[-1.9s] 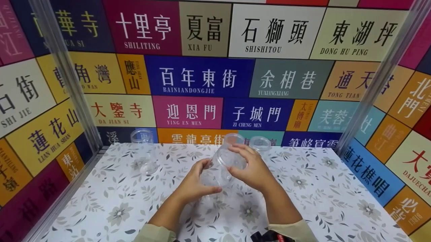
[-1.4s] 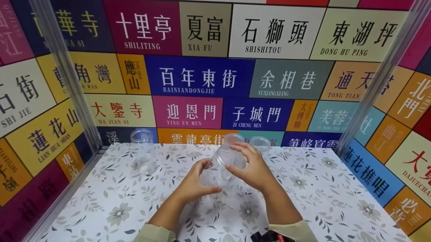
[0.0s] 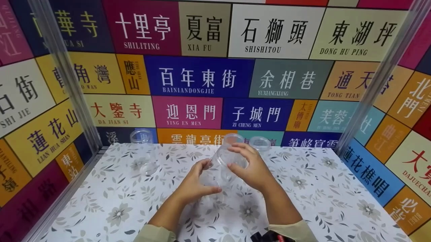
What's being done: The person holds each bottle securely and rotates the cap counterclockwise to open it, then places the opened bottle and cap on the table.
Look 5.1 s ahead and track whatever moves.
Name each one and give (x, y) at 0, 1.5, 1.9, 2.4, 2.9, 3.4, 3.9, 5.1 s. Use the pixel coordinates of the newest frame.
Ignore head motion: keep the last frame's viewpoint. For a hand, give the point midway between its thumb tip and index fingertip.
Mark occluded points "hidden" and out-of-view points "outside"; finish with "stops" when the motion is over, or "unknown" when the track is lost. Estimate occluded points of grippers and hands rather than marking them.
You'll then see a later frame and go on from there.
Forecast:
wide clear plastic bottle: (220, 169) (220, 169) (220, 169) (221, 169) (221, 169) (221, 169) (221, 169) (189, 153)
wide clear screw cap: (231, 157) (232, 157) (232, 157) (233, 157) (233, 157) (233, 158) (234, 157) (272, 149)
right hand: (232, 153) (234, 152) (233, 152) (234, 156) (234, 151) (232, 153) (234, 151) (270, 142)

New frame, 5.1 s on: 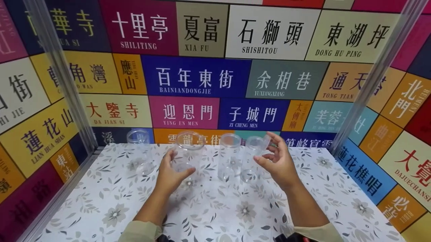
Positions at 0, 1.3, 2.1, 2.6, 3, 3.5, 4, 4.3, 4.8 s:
wide clear plastic bottle: (186, 153) (169, 154) stops
wide clear screw cap: (269, 149) (301, 164) (290, 173) stops
left hand: (189, 155) (171, 154) (169, 157) (168, 157) (164, 156) (176, 160) (193, 163) (198, 165) (205, 166)
right hand: (266, 142) (303, 160) (296, 169) (295, 167) (293, 162) (288, 154) (283, 148) (282, 145) (273, 143)

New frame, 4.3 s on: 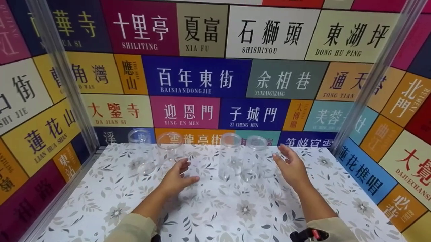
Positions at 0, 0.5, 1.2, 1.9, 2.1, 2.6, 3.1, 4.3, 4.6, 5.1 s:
tall clear plastic bottle: (230, 159) (230, 159) (230, 159) (230, 158) (230, 158) (226, 158) (223, 156) (219, 158) (218, 160) (217, 162)
small clear screw cap: (231, 139) (231, 139) (231, 139) (231, 139) (231, 139) (227, 139) (226, 137) (234, 142) (235, 144) (236, 147)
left hand: (198, 164) (206, 166) (219, 164) (230, 161) (230, 160) (228, 161) (224, 160) (219, 160) (217, 161) (216, 162)
right hand: (282, 145) (273, 142) (261, 137) (253, 137) (253, 138) (252, 138) (246, 137) (241, 138) (243, 141) (242, 144)

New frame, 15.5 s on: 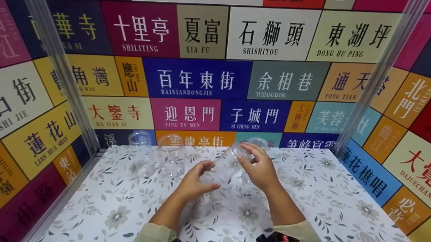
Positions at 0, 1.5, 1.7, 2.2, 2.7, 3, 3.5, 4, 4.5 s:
tall clear plastic bottle: hidden (223, 168) (224, 168) (223, 168) (223, 168) (223, 168) (223, 168) (219, 164) (205, 158)
small clear screw cap: (240, 153) (241, 153) (241, 153) (241, 153) (241, 153) (241, 153) (242, 153) (248, 151) (256, 152)
right hand: (243, 147) (242, 147) (243, 147) (244, 148) (243, 147) (242, 146) (242, 146) (246, 145) (260, 147)

